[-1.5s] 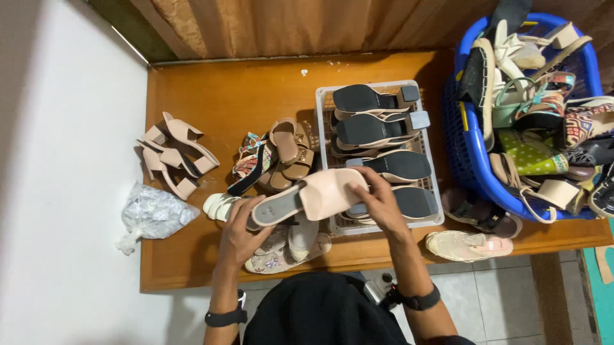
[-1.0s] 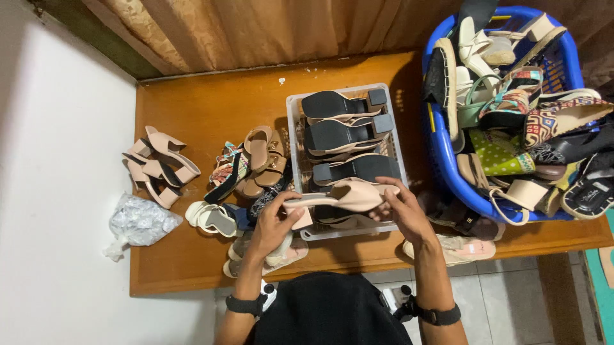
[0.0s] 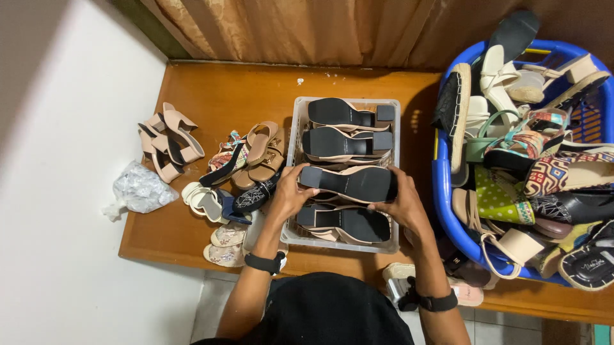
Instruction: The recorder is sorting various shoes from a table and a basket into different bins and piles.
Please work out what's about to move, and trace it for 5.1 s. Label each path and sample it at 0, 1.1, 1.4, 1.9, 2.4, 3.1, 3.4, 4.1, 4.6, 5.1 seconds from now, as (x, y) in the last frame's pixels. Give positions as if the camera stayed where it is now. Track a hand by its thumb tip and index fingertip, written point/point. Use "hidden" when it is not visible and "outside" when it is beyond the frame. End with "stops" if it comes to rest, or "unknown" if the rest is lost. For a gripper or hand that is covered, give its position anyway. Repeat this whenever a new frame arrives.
beige block-heel mule: (347, 183) (336, 167) (336, 203) (347, 187) (344, 181) (344, 177) (345, 178) (352, 178) (347, 177) (344, 182)
left hand: (318, 193)/(307, 165) (333, 197)/(306, 151) (311, 230)/(322, 183) (312, 206)/(307, 165) (314, 197)/(314, 162) (312, 190)/(314, 167) (313, 191)/(314, 169) (307, 200)/(306, 179) (300, 217)/(297, 194) (252, 233)/(242, 210)
right hand: (370, 210)/(390, 166) (364, 214)/(362, 199) (364, 211)/(374, 159) (385, 200)/(380, 174) (376, 192)/(376, 170) (374, 185)/(383, 162) (375, 184)/(382, 164) (376, 193)/(391, 163) (368, 201)/(376, 176) (319, 223)/(329, 197)

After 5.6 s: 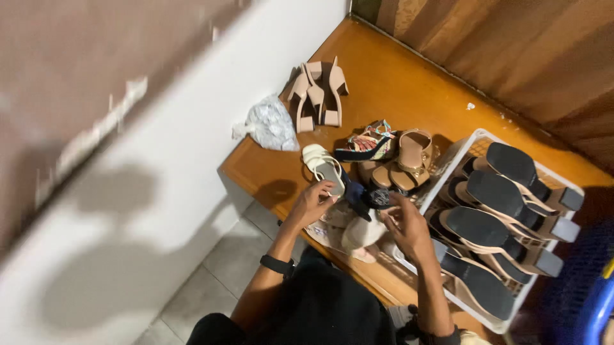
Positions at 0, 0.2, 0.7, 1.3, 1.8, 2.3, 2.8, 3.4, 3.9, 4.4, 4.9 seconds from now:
beige block-heel mule: (316, 94) (316, 94) (319, 96) (324, 97) (351, 133) (437, 244) (478, 290) (496, 296) (499, 290) (497, 285) (496, 283)
left hand: (336, 199)/(334, 186) (328, 170)/(326, 160) (332, 118)/(318, 101) (321, 107)/(316, 100) (329, 148)/(334, 133) (410, 232)/(417, 225) (468, 282)/(471, 272) (480, 315)/(511, 272) (480, 302)/(503, 255) (478, 295)/(493, 250) (479, 291)/(491, 249)
right hand: (383, 215)/(393, 194) (359, 184)/(373, 164) (360, 162)/(370, 145) (365, 161)/(373, 146) (402, 192)/(422, 173) (501, 284)/(528, 269) outside/(570, 322) (565, 337)/(555, 318) (556, 343)/(562, 313) (551, 333)/(563, 308) (547, 332)/(560, 310)

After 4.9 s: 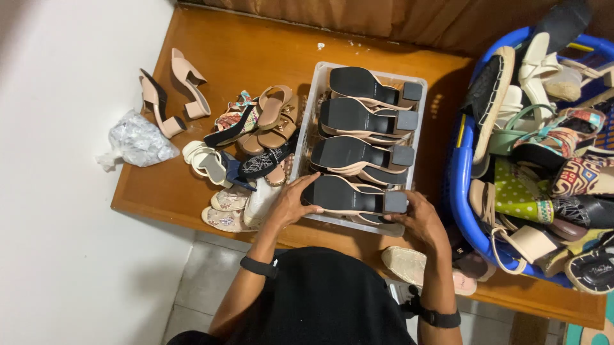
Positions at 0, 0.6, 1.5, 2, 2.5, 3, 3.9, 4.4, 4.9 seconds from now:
beige block-heel mule: (158, 103) (158, 103) (158, 103) (158, 103) (158, 103) (158, 103) (150, 114) (174, 121) (241, 205)
left hand: (322, 213)/(318, 172) (319, 202)/(307, 173) (308, 203)/(300, 181) (295, 209)/(289, 181) (203, 199)/(202, 185) (172, 150)/(164, 140) (160, 128)/(152, 123) (166, 145)/(167, 139) (221, 203)/(229, 191)
right hand: (386, 219)/(396, 195) (387, 217)/(393, 197) (388, 218)/(396, 196) (381, 223)/(393, 188) (269, 203)/(282, 172) (170, 172)/(176, 145) (207, 179)/(216, 155) (205, 189)/(218, 152) (280, 200)/(283, 194)

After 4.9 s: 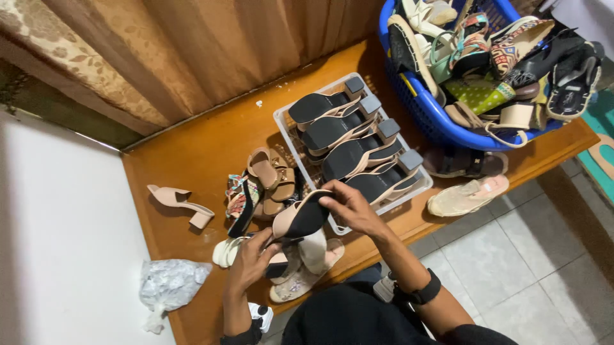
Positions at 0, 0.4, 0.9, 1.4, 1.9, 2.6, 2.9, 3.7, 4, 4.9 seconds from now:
beige block-heel mule: (297, 227) (353, 184) (372, 149) (337, 87) (321, 85) (326, 90) (320, 91) stops
left hand: (278, 244)/(276, 231) (337, 232)/(319, 193) (365, 174)/(350, 152) (318, 102)/(301, 82) (299, 93)/(285, 79) (297, 101)/(285, 84) (283, 121)/(274, 98) (283, 240)/(272, 230) (249, 258)/(240, 251) (204, 202)/(184, 211)
right hand: (323, 201)/(320, 197) (397, 153)/(390, 157) (422, 132)/(413, 116) (381, 73)/(380, 50) (350, 69)/(350, 61) (356, 82)/(357, 71) (363, 77)/(360, 61) (305, 204)/(294, 187) (264, 234)/(255, 218) (222, 221)/(221, 206)

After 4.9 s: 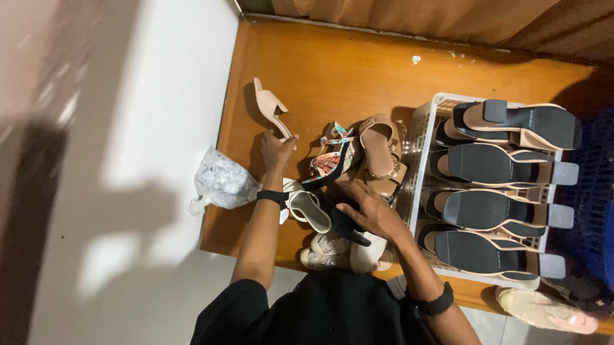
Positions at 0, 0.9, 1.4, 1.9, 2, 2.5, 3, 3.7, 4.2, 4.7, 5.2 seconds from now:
beige block-heel mule: (272, 111) (330, 182) (426, 253) (529, 253) (537, 248) (576, 207) (550, 155) (530, 150) (542, 151) (534, 164) (534, 164)
left hand: (298, 136)/(270, 128) (306, 218)/(311, 208) (403, 286)/(402, 274) (524, 307)/(516, 261) (534, 282)/(518, 237) (578, 251)/(553, 180) (554, 179)/(529, 145) (521, 157)/(495, 140) (506, 171)/(486, 145) (478, 214)/(467, 191) (448, 287)/(437, 255)
right hand: (338, 207)/(341, 183) (372, 209)/(389, 169) (491, 248)/(484, 234) outside/(610, 253) outside outside outside (612, 184)/outside outside outside (577, 300)/(580, 275)

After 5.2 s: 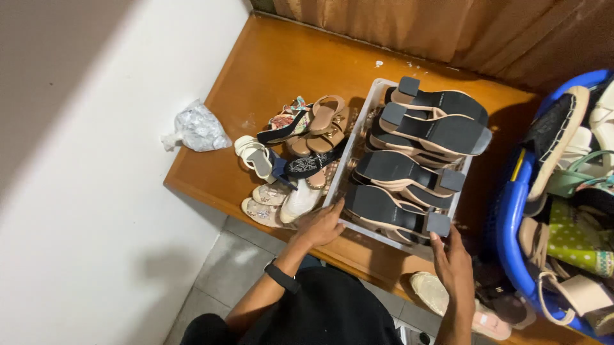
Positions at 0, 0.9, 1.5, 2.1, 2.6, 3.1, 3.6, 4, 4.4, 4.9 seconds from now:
left hand: (342, 225)/(341, 199) (307, 295)/(317, 280) outside outside outside outside outside outside outside outside
right hand: (433, 234)/(447, 223) outside/(406, 332) outside outside outside outside outside outside outside outside

